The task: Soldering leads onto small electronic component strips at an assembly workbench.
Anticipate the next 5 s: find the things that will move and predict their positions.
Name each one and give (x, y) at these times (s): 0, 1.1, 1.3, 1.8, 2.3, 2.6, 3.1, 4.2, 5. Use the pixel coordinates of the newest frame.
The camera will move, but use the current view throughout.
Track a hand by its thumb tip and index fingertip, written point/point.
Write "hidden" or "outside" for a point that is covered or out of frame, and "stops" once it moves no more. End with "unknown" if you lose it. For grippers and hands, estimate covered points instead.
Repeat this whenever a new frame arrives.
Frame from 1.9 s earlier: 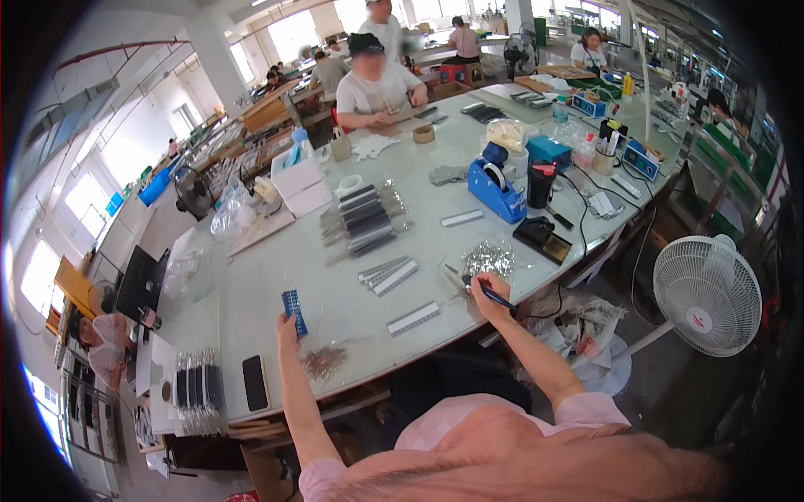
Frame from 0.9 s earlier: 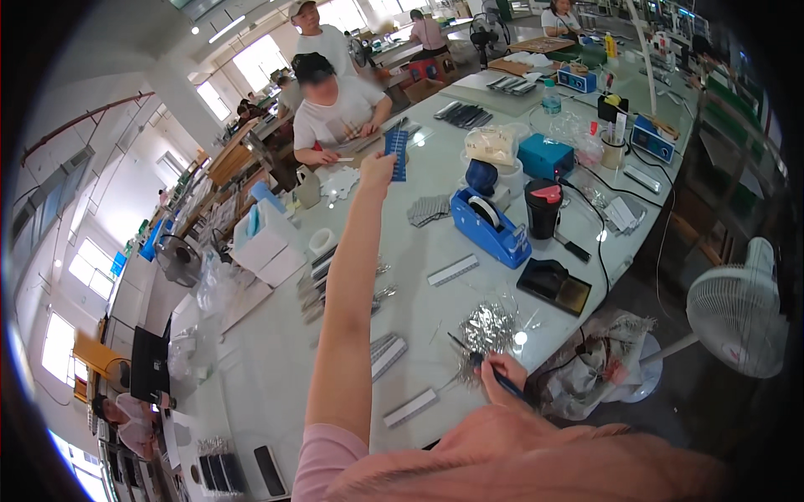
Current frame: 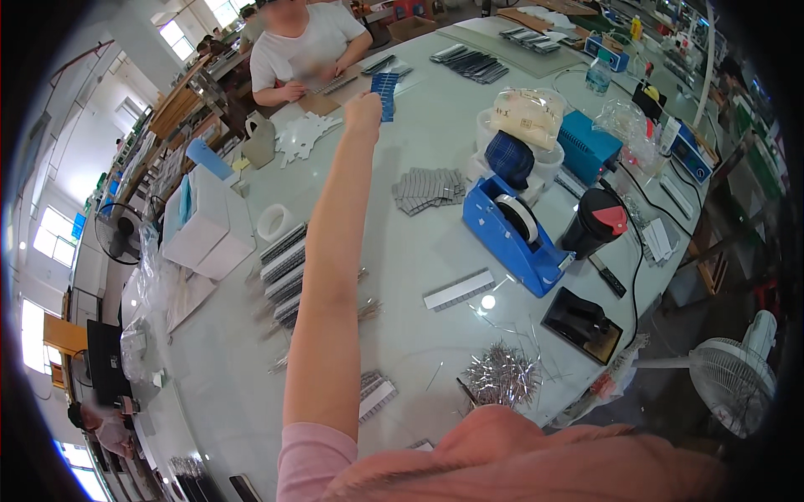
blue solar cell strip: (383, 97) (384, 61) (375, 57) (363, 62) (385, 40) (385, 40) hidden hidden hidden
blue-handled soldering iron: (467, 392) hidden hidden hidden hidden hidden (499, 408) (516, 395) (514, 396)
left hand: (374, 99)/(379, 92) (380, 63)/(375, 60) (370, 60)/(366, 57) (352, 65)/(344, 64) (334, 52)/(342, 61) (323, 82)/(323, 84) outside outside outside
right hand: (483, 439)/(478, 428) (486, 406)/(483, 397) (483, 398)/(481, 390) (475, 363)/(474, 354) (475, 385)/(475, 378) unknown

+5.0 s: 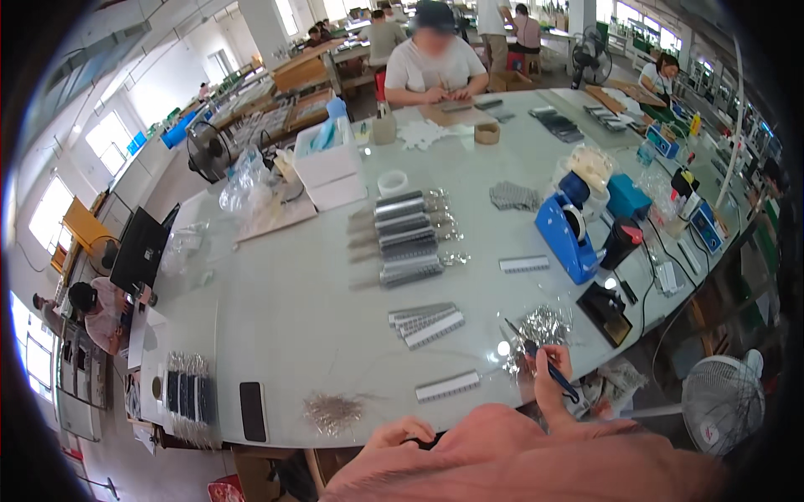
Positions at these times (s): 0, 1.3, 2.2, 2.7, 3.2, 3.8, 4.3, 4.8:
blue-handled soldering iron: (543, 361) (525, 363) (546, 373) (525, 368) (489, 405) (465, 415) (460, 406) (465, 411)
left hand: (419, 440)/(427, 430) (377, 403)/(376, 394) (374, 418)/(369, 406) (375, 413)/(368, 398) (412, 429)/(401, 405) (419, 426)/(410, 400) unknown
right hand: (539, 351)/(543, 349) (521, 358)/(526, 355) (569, 363)/(545, 361) (536, 364)/(531, 362) (490, 406)/(495, 397) (464, 418)/(464, 409) (459, 408)/(459, 401) (452, 411)/(461, 407)

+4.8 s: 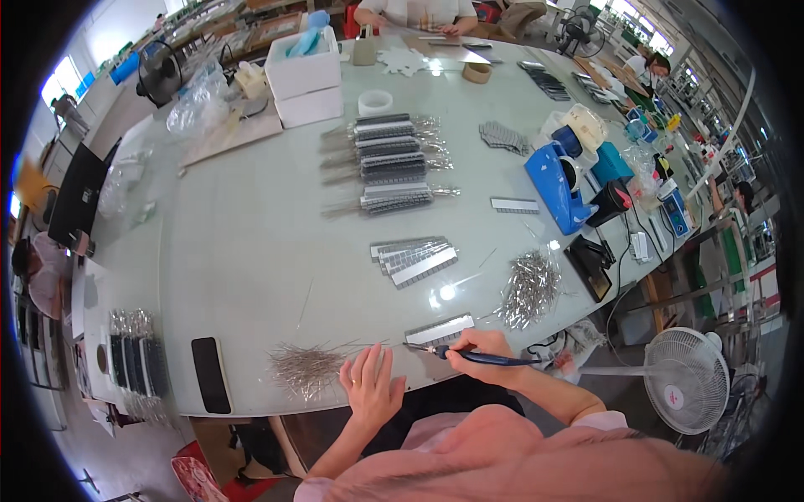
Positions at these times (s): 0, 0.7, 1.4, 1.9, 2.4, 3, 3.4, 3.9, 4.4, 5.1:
blue-handled soldering iron: (462, 355) (519, 321) (511, 326) (534, 323) (531, 314) (533, 308) (563, 306) (638, 279) (612, 258) (612, 258)
white and grey cell strip: (438, 331) (438, 331) (441, 324) (436, 328) (445, 368) (395, 181) (392, 187) (392, 187) (392, 187) hidden
thin metal lead: (383, 345) (383, 345) (386, 342) (378, 346) (373, 370) hidden hidden hidden hidden hidden
left hand: (400, 377)/(387, 351) (461, 373)/(451, 336) (464, 374)/(445, 333) (469, 374)/(444, 326) (435, 375)/(444, 361) (387, 188)/(392, 176) (376, 198)/(377, 180) (352, 217)/(335, 186) (366, 217)/(341, 184) (379, 217)/(360, 182)
right hand: (448, 355)/(456, 351) (523, 317)/(524, 316) (514, 326)/(515, 323) (534, 323)/(537, 320) (530, 315)/(533, 312) (530, 309)/(532, 310) (555, 304)/(557, 307) (629, 268)/(630, 277) (555, 266)/(559, 271) (421, 211)/(428, 174)

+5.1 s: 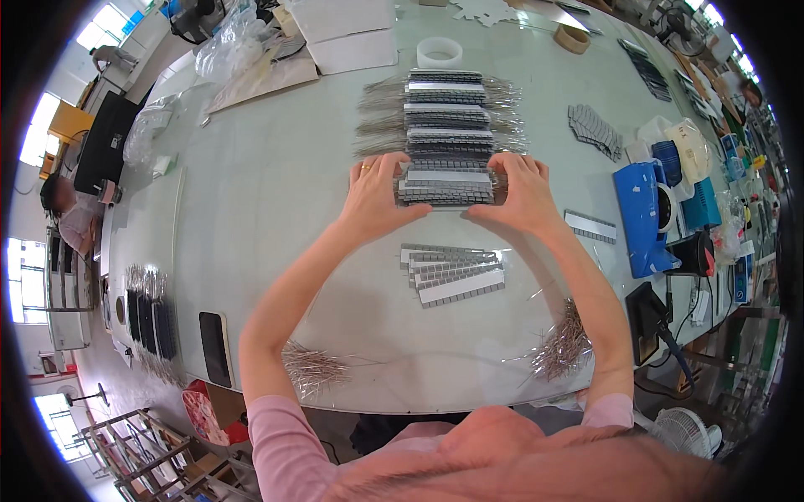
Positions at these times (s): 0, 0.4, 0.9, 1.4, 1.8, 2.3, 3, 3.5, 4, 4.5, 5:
left hand: (423, 210)/(406, 161) (424, 212)/(407, 162) (423, 212)/(408, 170) (422, 211)/(417, 169) (425, 209)/(422, 170) (427, 202)/(424, 163) (423, 202)/(425, 162) (423, 207)/(425, 164) (451, 316)/(461, 275) (452, 309)/(452, 264) (451, 324)/(458, 284)
right hand: (477, 211)/(496, 165) (472, 215)/(488, 170) (472, 212)/(481, 171) (471, 212)/(475, 175) (473, 211)/(473, 175) (480, 205)/(480, 171) (476, 206)/(479, 172) (475, 208)/(476, 171) (528, 249)/(537, 215) (576, 379)/(591, 362) (665, 343)/(668, 335)

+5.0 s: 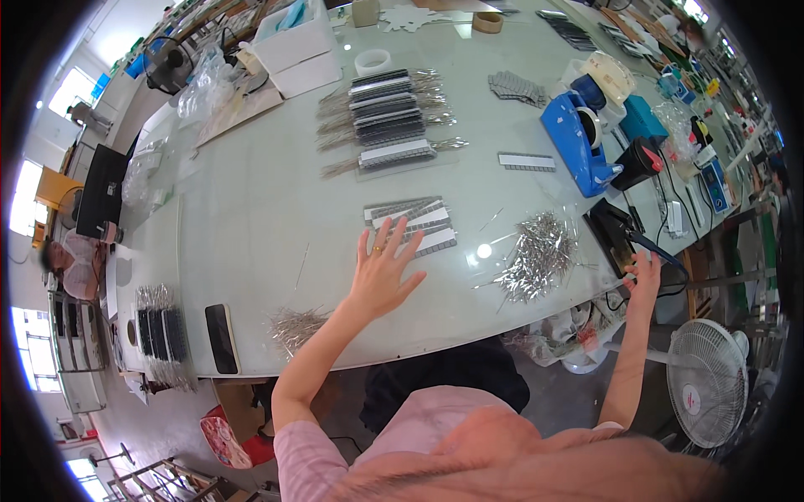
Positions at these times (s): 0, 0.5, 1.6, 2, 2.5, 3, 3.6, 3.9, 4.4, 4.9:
blue-handled soldering iron: (648, 245) (658, 256) (600, 315) (566, 326) (521, 334) (525, 327) (514, 341) (518, 335) (513, 335) (550, 318)
white and grey cell strip: (422, 242) (421, 281) (417, 313) (419, 312) (422, 312) (430, 310) stops
left hand: (421, 270)/(418, 233) (414, 329)/(413, 292) (493, 344)/(494, 307) (452, 334)/(467, 300) (436, 350)/(434, 316) (444, 344)/(445, 312) (445, 343)/(448, 312) (444, 342)/(447, 311) (442, 346)/(445, 314) (361, 473)/(359, 462)
right hand: (643, 252)/(646, 248) (654, 240)/(653, 246) (590, 315)/(601, 310) (556, 325)/(569, 320) (510, 336)/(523, 328) (516, 326)/(526, 322) (504, 339)/(517, 334) (506, 334)/(519, 331) (505, 336)/(519, 330) (539, 309)/(552, 308)

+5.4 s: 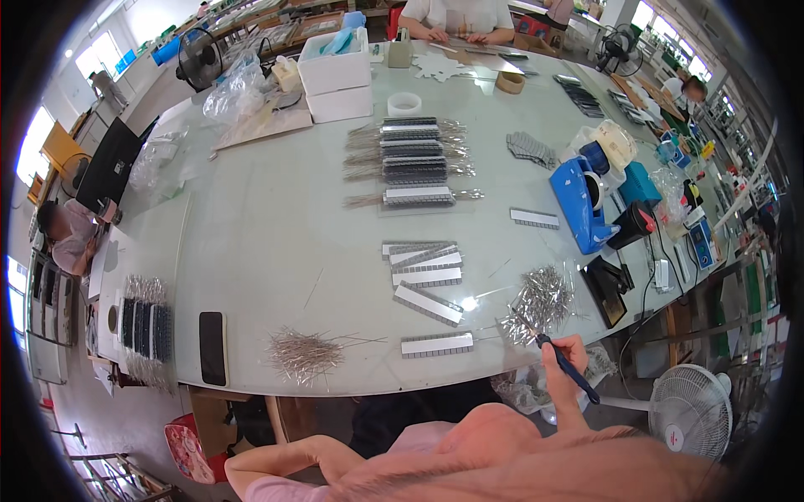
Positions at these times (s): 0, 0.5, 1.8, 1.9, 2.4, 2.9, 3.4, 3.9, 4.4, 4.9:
blue-handled soldering iron: (554, 353) (536, 361) (456, 372) (453, 371) (459, 366) (531, 355) (551, 345) (538, 339) (545, 345) (528, 357)
white and grey cell strip: (437, 345) (437, 345) (437, 345) (437, 345) (437, 345) (439, 343) (462, 369) (421, 177) (423, 190) (423, 190)
white and grey cell strip: (428, 304) (428, 304) (428, 304) (428, 304) (428, 304) (428, 304) (428, 304) (428, 304) (428, 304) (432, 335)
thin metal lead: (362, 341) (362, 341) (381, 345) (381, 345) (382, 344) (380, 346) hidden hidden hidden hidden
left hand: outside (379, 413)/(378, 407) (398, 380)/(393, 348) (398, 380)/(394, 348) (390, 391)/(376, 359) (456, 387)/(450, 344) (444, 369)/(458, 356) (416, 183)/(425, 173) (417, 293)/(431, 264) (440, 375)/(446, 342)
right hand: (547, 346)/(556, 346) (526, 360)/(537, 353) (445, 369)/(453, 362) (443, 370)/(451, 362) (453, 365)/(460, 358) (533, 352)/(536, 350) (550, 338)/(553, 336) (535, 338)/(541, 334) (540, 340)/(546, 334) (527, 354)/(534, 350)

